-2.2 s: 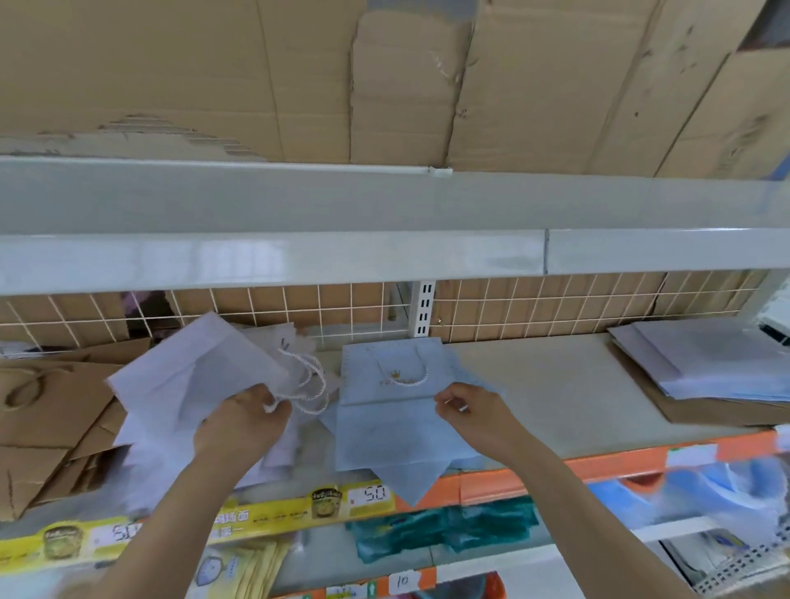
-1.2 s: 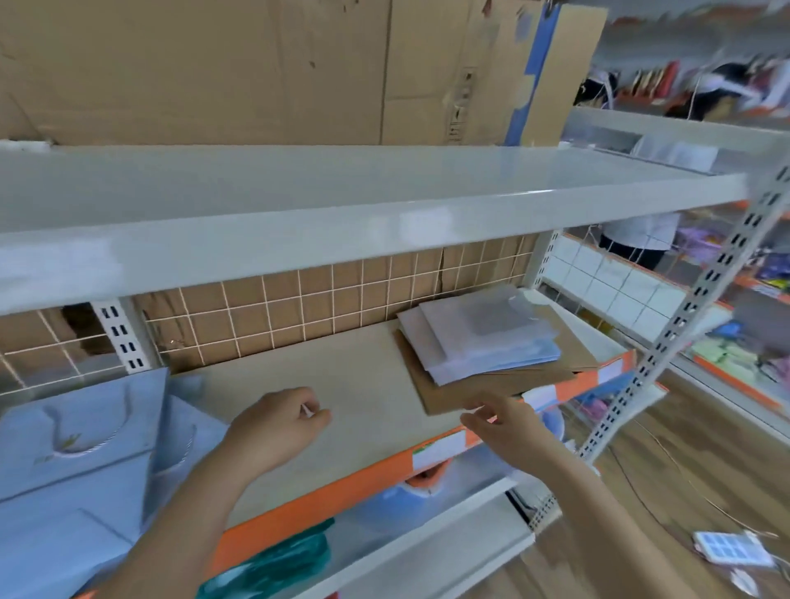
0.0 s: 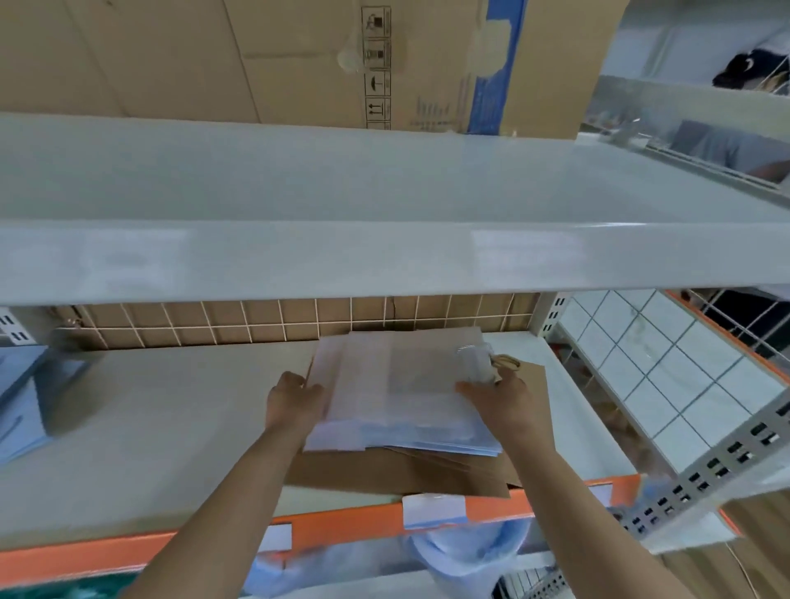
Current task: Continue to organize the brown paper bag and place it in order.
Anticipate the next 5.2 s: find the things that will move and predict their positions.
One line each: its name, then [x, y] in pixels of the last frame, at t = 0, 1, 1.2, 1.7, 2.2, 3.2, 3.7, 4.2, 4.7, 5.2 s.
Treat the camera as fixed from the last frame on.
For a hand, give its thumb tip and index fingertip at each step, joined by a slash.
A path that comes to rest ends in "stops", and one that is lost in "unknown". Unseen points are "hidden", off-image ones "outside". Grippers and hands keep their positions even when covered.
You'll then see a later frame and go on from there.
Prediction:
translucent white gift bag: [413, 377] [468, 334] [456, 332] [448, 338] [446, 351] [495, 348] [496, 346] [382, 363] [157, 402] outside
translucent white gift bag: [326, 377] [348, 380] [327, 381] [296, 413] [331, 389] [382, 385] [330, 351] [199, 415] outside outside
translucent white gift bag: [333, 437] [333, 437] [333, 437] [324, 456] [314, 476] [354, 445] stops
left hand: [310, 393]/[307, 387] [278, 391]/[283, 375] [260, 402]/[265, 384] [246, 435]/[222, 431] [340, 414]/[290, 379] [336, 374]/[324, 360] [289, 350]/[291, 360] [106, 433]/[98, 402] outside outside
right hand: [458, 379]/[487, 365] [522, 370]/[518, 354] [509, 357]/[503, 360] [504, 367]/[494, 365] [505, 370]/[499, 364] [555, 377]/[547, 369] [552, 377]/[548, 367] [447, 386]/[441, 386] [225, 432]/[212, 429] outside

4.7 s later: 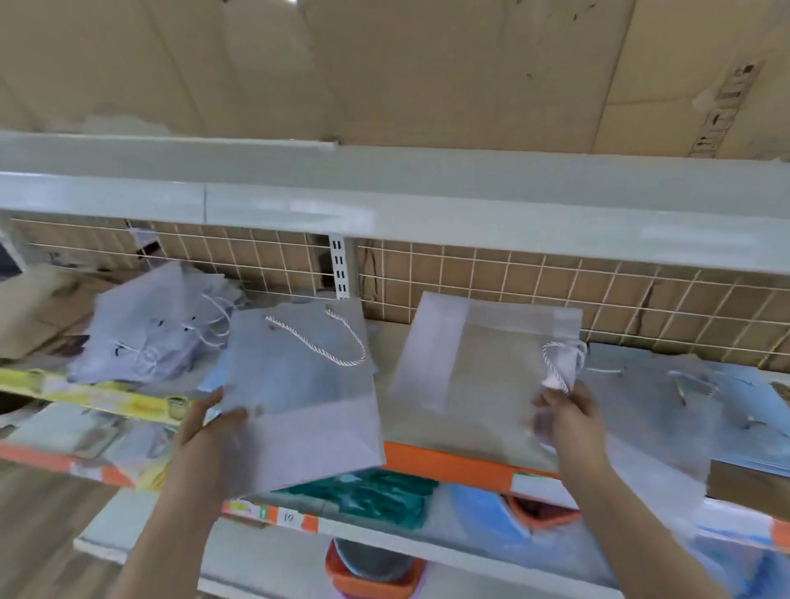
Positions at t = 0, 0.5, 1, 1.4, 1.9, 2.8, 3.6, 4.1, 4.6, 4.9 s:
translucent white gift bag: [486, 361] [318, 364] [216, 304] [148, 288] [183, 300] [206, 314] hidden hidden hidden hidden
translucent white gift bag: [302, 393] [125, 415] [22, 371] [31, 335] [120, 302] [184, 316] [176, 303] stops
left hand: [242, 413]/[236, 390] [44, 434]/[38, 408] outside outside [70, 291]/[69, 282] [154, 301]/[148, 283] [172, 319]/[168, 326] [290, 374]/[285, 381] [459, 383]/[452, 387] [522, 406]/[512, 400]
right hand: [545, 394]/[545, 388] [375, 388]/[369, 386] [258, 314]/[261, 310] [195, 292]/[196, 285] [194, 301]/[214, 295] [216, 318]/[231, 311] [288, 354]/[290, 355] [413, 440]/[415, 437] [591, 467]/[598, 465] [675, 488]/[680, 490]

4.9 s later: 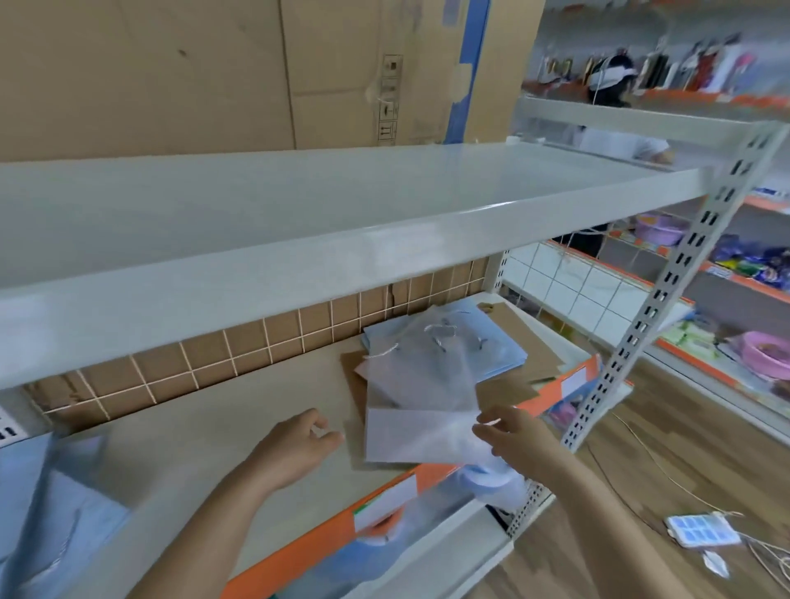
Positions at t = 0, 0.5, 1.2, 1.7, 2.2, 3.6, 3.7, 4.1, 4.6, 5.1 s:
translucent white gift bag: [422, 398] [426, 407] [371, 406] [315, 408] outside hidden hidden hidden outside outside
translucent white gift bag: [405, 358] [405, 358] [423, 366] [426, 347] [301, 425] outside outside outside outside outside
left hand: [340, 432]/[327, 429] [409, 408]/[360, 415] [338, 416]/[324, 395] [266, 460]/[263, 422] outside unknown
right hand: [475, 428]/[477, 426] [489, 354]/[485, 351] [465, 352]/[470, 338] [465, 335]/[455, 326] [359, 415]/[358, 402] outside outside outside outside outside

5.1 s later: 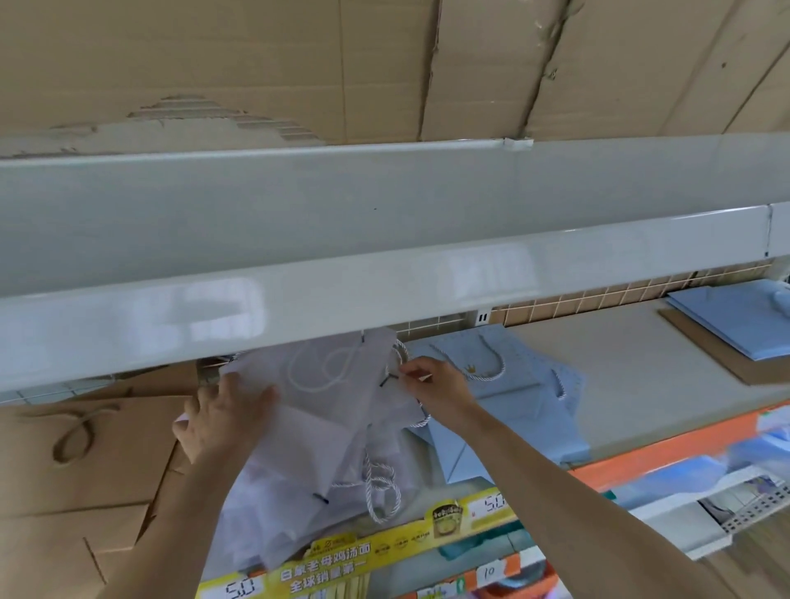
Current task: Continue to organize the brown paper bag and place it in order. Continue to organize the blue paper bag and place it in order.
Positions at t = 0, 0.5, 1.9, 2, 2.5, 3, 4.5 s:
blue paper gift bag: [741, 315] [741, 315] [741, 315] [741, 315] [741, 315] [735, 327] [743, 346]
left hand: [272, 386]/[233, 381] [307, 378]/[303, 375] [729, 360]/[727, 371] [734, 348]/[729, 358] [744, 325]/[728, 331] [774, 330]/[747, 333] [778, 318]/[771, 327]
right hand: [405, 377]/[397, 371] [480, 374]/[473, 372] outside outside outside outside outside

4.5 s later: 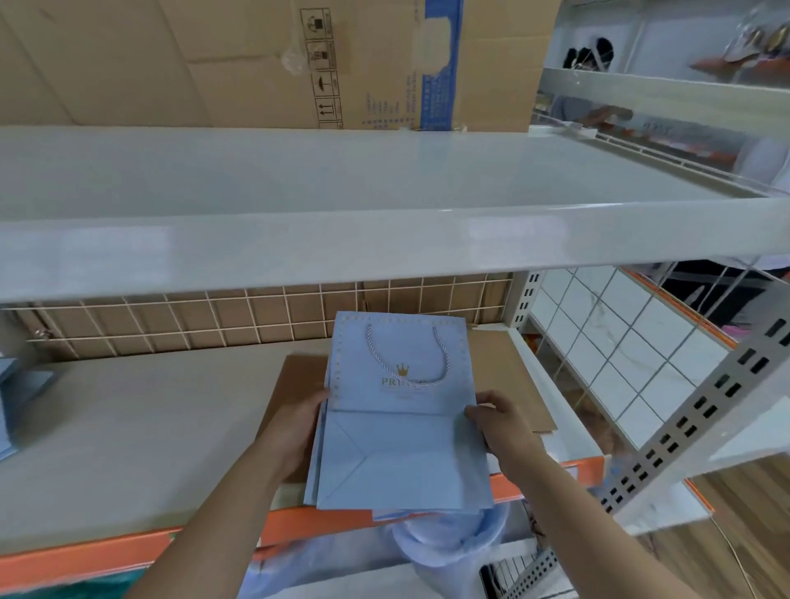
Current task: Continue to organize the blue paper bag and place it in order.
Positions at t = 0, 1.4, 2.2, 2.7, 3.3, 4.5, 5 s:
blue paper gift bag: [402, 410] [52, 493] outside outside outside outside outside
blue paper gift bag: [316, 457] outside outside outside outside outside outside
left hand: [336, 388]/[348, 398] outside outside outside outside outside outside
right hand: [470, 409]/[465, 407] [150, 492]/[156, 468] outside/[11, 458] outside outside outside outside

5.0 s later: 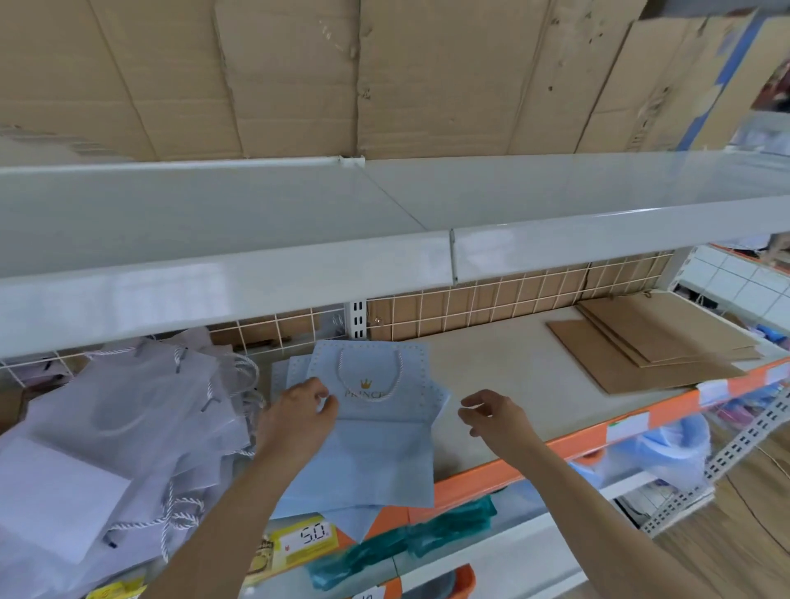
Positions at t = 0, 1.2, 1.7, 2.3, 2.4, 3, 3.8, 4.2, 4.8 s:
translucent white gift bag: [99, 451] [83, 467] [138, 415] [184, 399] [181, 401] [183, 390] [183, 390] hidden hidden
left hand: [329, 391]/[325, 392] [194, 462]/[123, 457] [232, 448]/[187, 384] [242, 458]/[220, 390] [240, 456]/[206, 385] [212, 429]/[189, 389] [501, 415]/[485, 412] [600, 412]/[579, 413] [656, 354]/[621, 352]
right hand: [462, 409]/[462, 406] [477, 397]/[475, 402] [398, 404]/[396, 412] [387, 405]/[382, 415] [386, 408]/[384, 418] [393, 413]/[391, 420] [591, 420]/[584, 411] [721, 415]/[708, 407] [754, 360]/[745, 357]

